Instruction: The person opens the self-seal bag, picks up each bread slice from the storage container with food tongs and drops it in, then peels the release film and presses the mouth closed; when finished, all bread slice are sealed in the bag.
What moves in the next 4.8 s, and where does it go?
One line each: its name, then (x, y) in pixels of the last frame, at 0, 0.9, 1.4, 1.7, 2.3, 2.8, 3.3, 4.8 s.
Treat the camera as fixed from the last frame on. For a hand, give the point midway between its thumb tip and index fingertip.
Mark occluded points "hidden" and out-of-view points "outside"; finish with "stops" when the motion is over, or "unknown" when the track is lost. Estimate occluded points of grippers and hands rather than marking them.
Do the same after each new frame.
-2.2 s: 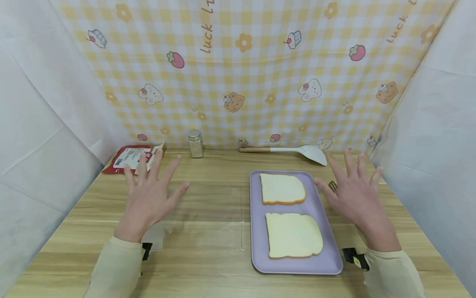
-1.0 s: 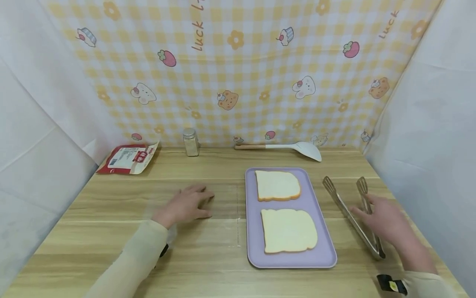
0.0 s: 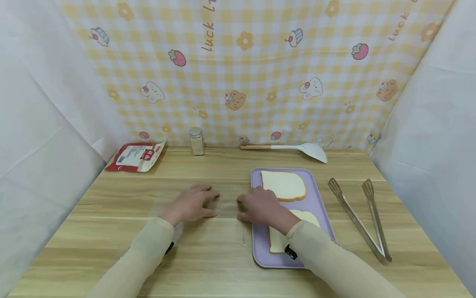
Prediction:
left hand: (214, 205) (204, 212) (200, 207) (197, 199) (193, 190) (196, 199) (195, 202) (197, 204)
right hand: (238, 214) (240, 217) (240, 217) (238, 215) (237, 214) (236, 212) (236, 212) (365, 209)

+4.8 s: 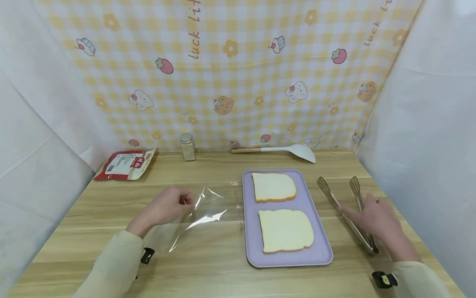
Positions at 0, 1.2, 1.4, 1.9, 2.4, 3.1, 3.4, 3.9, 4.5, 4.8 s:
metal food tongs: (354, 215) (364, 202) (361, 198) (352, 212) (361, 219) (360, 222) (357, 220) (343, 223) (330, 225) (327, 225)
white bread slice: (286, 231) (286, 231) (286, 231) (286, 231) (286, 231) (286, 231) (286, 231) (278, 231) (273, 232) (273, 232)
right hand: (352, 205) (360, 204) (354, 198) (353, 215) (365, 226) (366, 228) (364, 228) (352, 230) (336, 232) (331, 233)

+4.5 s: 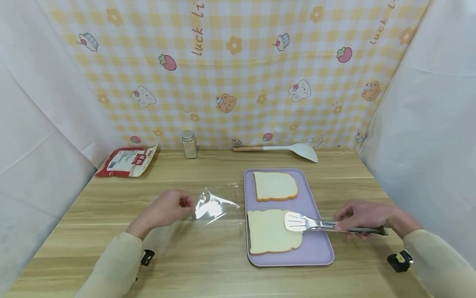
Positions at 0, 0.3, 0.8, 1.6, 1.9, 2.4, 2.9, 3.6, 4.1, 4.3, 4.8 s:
metal food tongs: (332, 226) (329, 226) (332, 224) (321, 205) (315, 206) (309, 209) (303, 209) (291, 209) (284, 212) stops
white bread slice: (274, 231) (274, 231) (276, 227) (265, 201) (260, 204) (254, 208) (249, 211) (238, 213) (233, 215) stops
right hand: (338, 233) (333, 234) (334, 229) (322, 212) (314, 213) (310, 215) (305, 216) (293, 216) (287, 219) stops

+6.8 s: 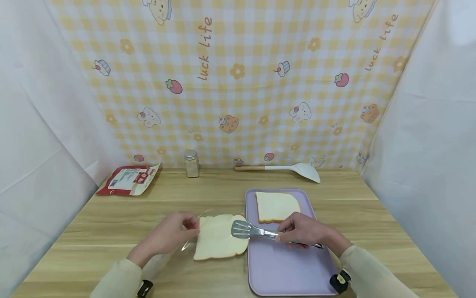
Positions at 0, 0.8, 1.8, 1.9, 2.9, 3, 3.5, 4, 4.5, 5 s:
clear plastic self-seal bag: (195, 241) (194, 236) (196, 235) (196, 235) (195, 236) (196, 236) (193, 236) (193, 237) (191, 247) (191, 253)
left hand: (195, 234) (190, 228) (192, 221) (191, 221) (188, 220) (190, 221) (187, 220) (187, 220) (194, 219) (200, 228)

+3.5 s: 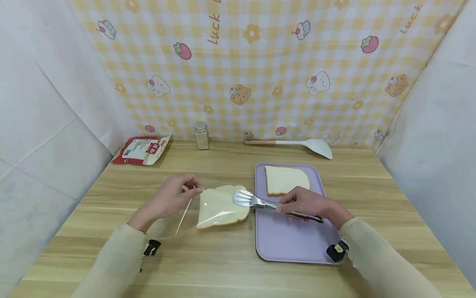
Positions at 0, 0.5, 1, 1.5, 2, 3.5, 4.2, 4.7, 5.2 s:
clear plastic self-seal bag: (203, 207) (203, 208) (200, 217) (201, 223) (201, 222) (209, 211) (207, 205) stops
metal food tongs: (276, 208) (274, 208) (274, 208) (274, 208) (274, 208) (268, 210) (263, 207) (254, 207) (251, 206)
white bread slice: (223, 206) (221, 208) (220, 207) (220, 207) (220, 207) (215, 210) (210, 201) (202, 201) (197, 208)
left hand: (197, 192) (197, 192) (204, 191) (209, 200) (212, 206) (211, 196) (205, 189) stops
right hand: (275, 214) (275, 215) (274, 215) (274, 215) (274, 215) (268, 219) (263, 215) (255, 215) (251, 215)

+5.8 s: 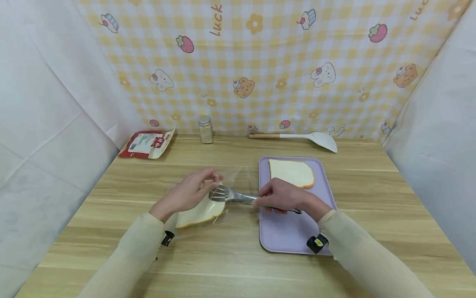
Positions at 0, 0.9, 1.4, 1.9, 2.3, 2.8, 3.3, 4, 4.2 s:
metal food tongs: (253, 200) (248, 202) (243, 202) (239, 205) (241, 203) (252, 201) (271, 199) (315, 189) (340, 184)
white bread slice: (200, 205) (194, 199) (190, 199) (189, 204) stops
right hand: (254, 208) (248, 209) (241, 210) (240, 213) (243, 212) (255, 210) (271, 207) (317, 197) (342, 191)

